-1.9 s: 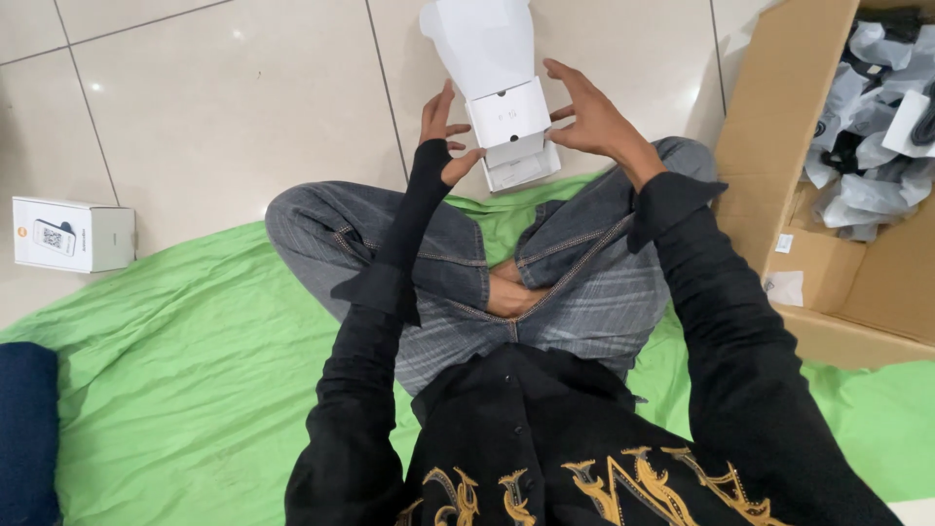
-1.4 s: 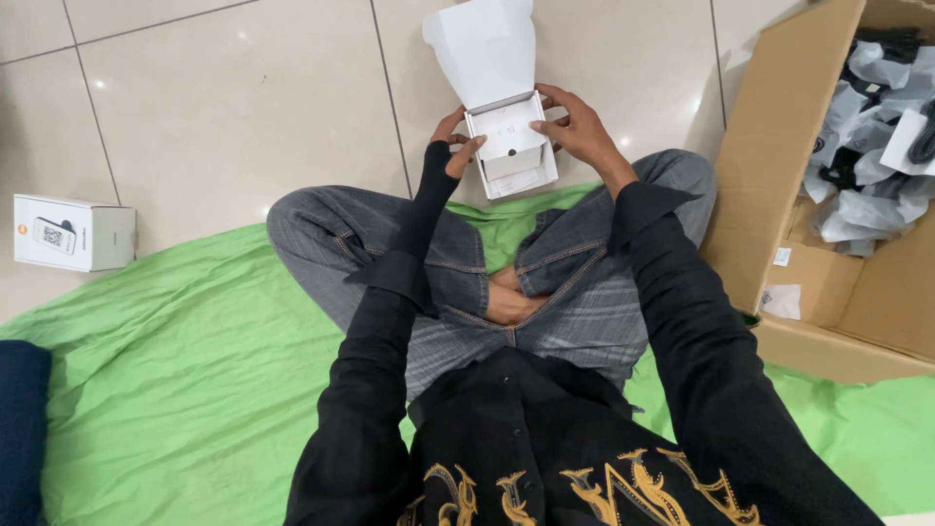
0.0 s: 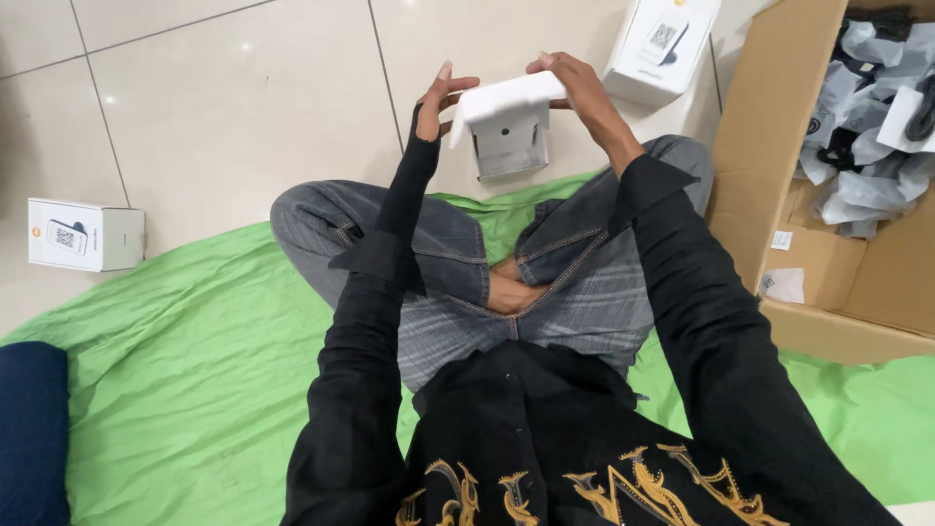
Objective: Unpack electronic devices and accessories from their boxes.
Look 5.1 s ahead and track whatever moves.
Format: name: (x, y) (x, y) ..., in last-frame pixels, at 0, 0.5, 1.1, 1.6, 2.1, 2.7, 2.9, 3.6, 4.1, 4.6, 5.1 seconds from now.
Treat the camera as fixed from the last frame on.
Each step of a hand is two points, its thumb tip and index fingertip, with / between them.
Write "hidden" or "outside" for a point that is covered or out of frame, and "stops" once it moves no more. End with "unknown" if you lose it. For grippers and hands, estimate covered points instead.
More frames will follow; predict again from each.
white product box with QR picture: (508, 129) (515, 132) (498, 123) (499, 123) (496, 126) (500, 103) (456, 96) (120, 142) stops
white product box with QR picture: (660, 47) (660, 47) (660, 47) (660, 47) (660, 47) (660, 47) (660, 47) (660, 47) (660, 47) (637, 91) (511, 96)
left hand: (444, 72)/(465, 74) (478, 98)/(474, 82) (474, 124)/(438, 86) (487, 191)/(463, 156) (480, 184)/(454, 130) (485, 167)/(464, 98) (458, 147)/(421, 86) (202, 249)/(203, 234) (430, 103)/(408, 64) (565, 116)/(542, 68) (490, 111)/(457, 76)
right hand: (545, 59)/(536, 65) (539, 84)/(537, 62) (518, 109)/(536, 69) (532, 166)/(541, 136) (530, 175)/(540, 115) (516, 154)/(537, 92) (476, 135)/(494, 91) (178, 258)/(179, 229) (562, 68)/(574, 34) (660, 100)/(696, 77) (585, 111)/(589, 96)

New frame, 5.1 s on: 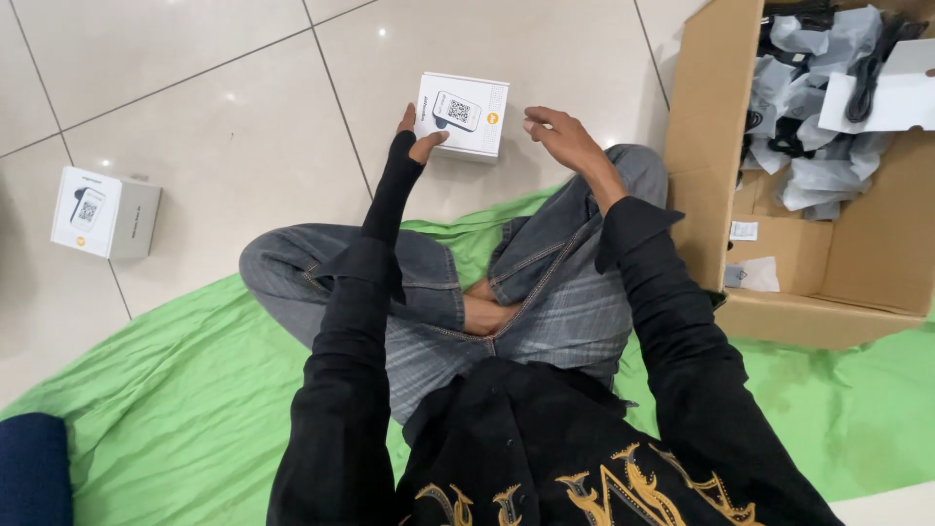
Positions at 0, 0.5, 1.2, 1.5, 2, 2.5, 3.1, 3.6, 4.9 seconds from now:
white product box with QR picture: (462, 117) (465, 133) (454, 122) (455, 129) (451, 138) (449, 148) (451, 156) (462, 147) (454, 157)
white cardboard insert: hidden hidden hidden hidden hidden (440, 140) (447, 149) (489, 96) (613, 119)
unfolded white cardboard insert: (879, 96) (879, 96) (879, 96) (879, 96) (879, 96) (879, 96) (879, 96) (879, 96) (877, 118)
left hand: (444, 134)/(410, 105) (427, 160)/(424, 158) (427, 152)/(424, 156) (452, 202)/(445, 147) (440, 134)/(430, 130) unknown
right hand: (527, 123)/(532, 108) (502, 129)/(509, 122) (480, 127)/(497, 124) (494, 142)/(502, 146) (491, 147)/(488, 135) (487, 161)/(487, 144) (473, 163)/(450, 121) (498, 128)/(495, 63) (858, 112)/(874, 103)

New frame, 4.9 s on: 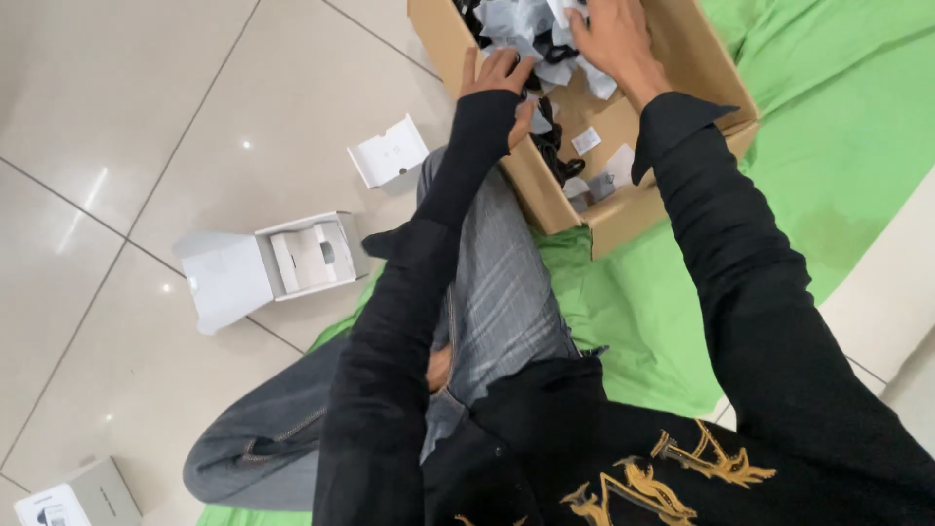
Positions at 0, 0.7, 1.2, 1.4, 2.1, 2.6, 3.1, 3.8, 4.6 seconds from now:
unfolded white cardboard insert: (573, 20) (602, 2) (639, 82) stops
coiled black cable: hidden (573, 32) (548, 49) (550, 46) (563, 19) (330, 225) (264, 314) (265, 302) (265, 302)
plastic-wrapped power adapter: hidden hidden hidden (507, 27) (470, 53) (369, 282) (333, 317) (297, 325) (276, 297)
left hand: (530, 101)/(531, 50) (519, 90)/(525, 72) (523, 69)/(518, 15) (511, 58)/(507, 9) (485, 83)/(468, 64) (371, 299)/(354, 291) (338, 346)/(322, 333) (298, 337)/(287, 320) (252, 317)/(225, 285)
right hand: (571, 12)/outside (566, 49)/(569, 20) (549, 70)/(548, 30) (542, 64)/(543, 31) (545, 28)/(549, 6) (343, 218)/(338, 208) (266, 312)/(255, 301) (305, 357)/(256, 336) (281, 313)/(249, 301)

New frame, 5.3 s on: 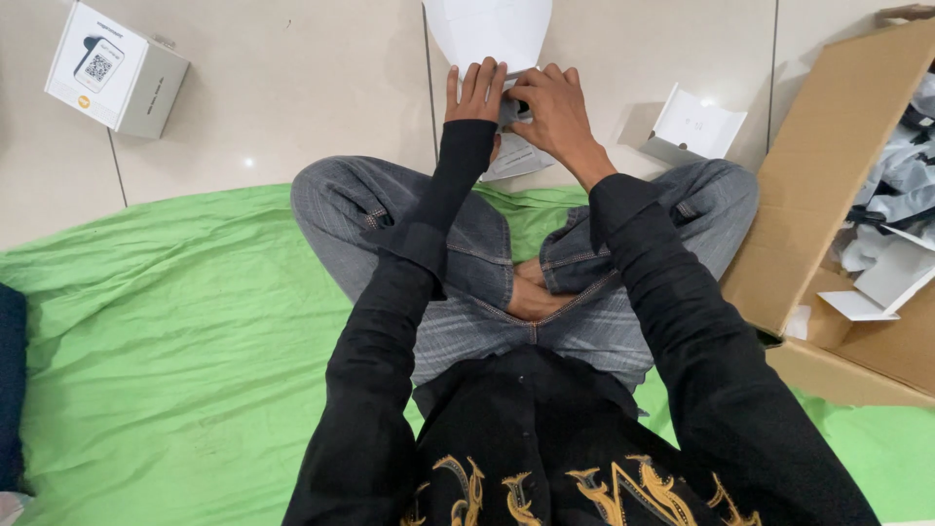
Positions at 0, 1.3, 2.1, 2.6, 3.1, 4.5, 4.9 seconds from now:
white cardboard insert: (695, 126) (658, 124) (522, 105) (527, 103) (525, 105) (515, 100) (516, 103)
left hand: (493, 132)/(500, 61) (510, 153)/(517, 72) (479, 139)/(471, 73) (480, 134)/(475, 69) (479, 136)/(479, 71) (481, 104)/(468, 62) (442, 33)/(443, 25)
right hand: (511, 130)/(510, 97) (664, 161)/(680, 101) (559, 136)/(551, 58) (563, 133)/(555, 53) (560, 131)/(560, 65) (542, 99)/(549, 57) (581, 20)/(556, 25)

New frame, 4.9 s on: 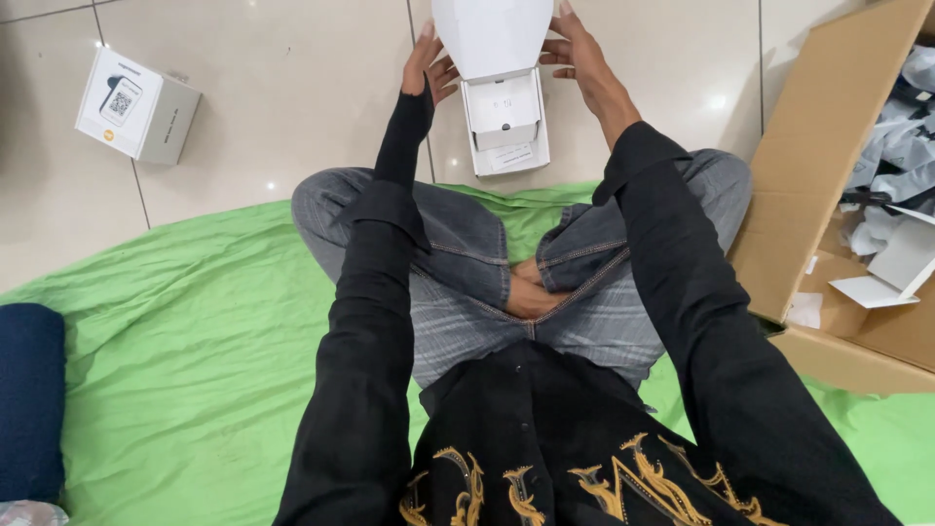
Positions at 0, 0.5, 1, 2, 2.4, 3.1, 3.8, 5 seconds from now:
white product box with QR picture: (505, 120) (502, 107) (500, 107) (512, 115) (515, 108) (514, 98) (499, 74) (67, 154)
left hand: (431, 39)/(435, 32) (415, 38)/(456, 37) (442, 56)/(466, 60) (493, 108)/(464, 73) (489, 153)/(466, 122) (492, 159)/(489, 76) (481, 111)/(449, 80) (156, 164)/(109, 162)
right hand: (565, 16)/(542, 23) (568, 20)/(538, 31) (553, 41)/(528, 56) (537, 93)/(550, 59) (553, 144)/(565, 118) (545, 161)/(538, 81) (528, 104)/(537, 77) (195, 159)/(174, 115)

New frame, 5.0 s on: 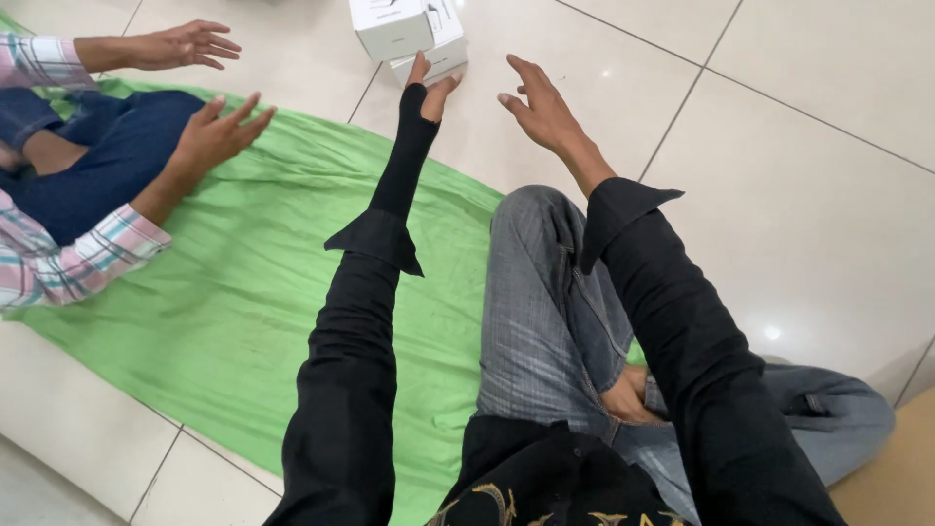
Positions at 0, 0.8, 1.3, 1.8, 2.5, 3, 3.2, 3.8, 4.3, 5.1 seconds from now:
white product box with QR picture: hidden outside outside (906, 212) (749, 234) (746, 239) (748, 233) (741, 266) (746, 270) (717, 276)
left hand: (453, 76)/(415, 49) (397, 3)/(463, 39) (934, 193)/(929, 145) (801, 198)/(789, 165) (686, 244)/(669, 242) (704, 249)/(673, 242) (701, 268)/(665, 237) (709, 288)/(705, 279) (822, 171)/(827, 135) (684, 277)/(724, 241)
right hand: (499, 96)/(509, 53) outside outside outside (767, 281)/(762, 284) (762, 278)/(759, 282) (758, 286)/(763, 287) (760, 294)/(763, 286) (751, 307)/(762, 295) (725, 300)/(747, 252)

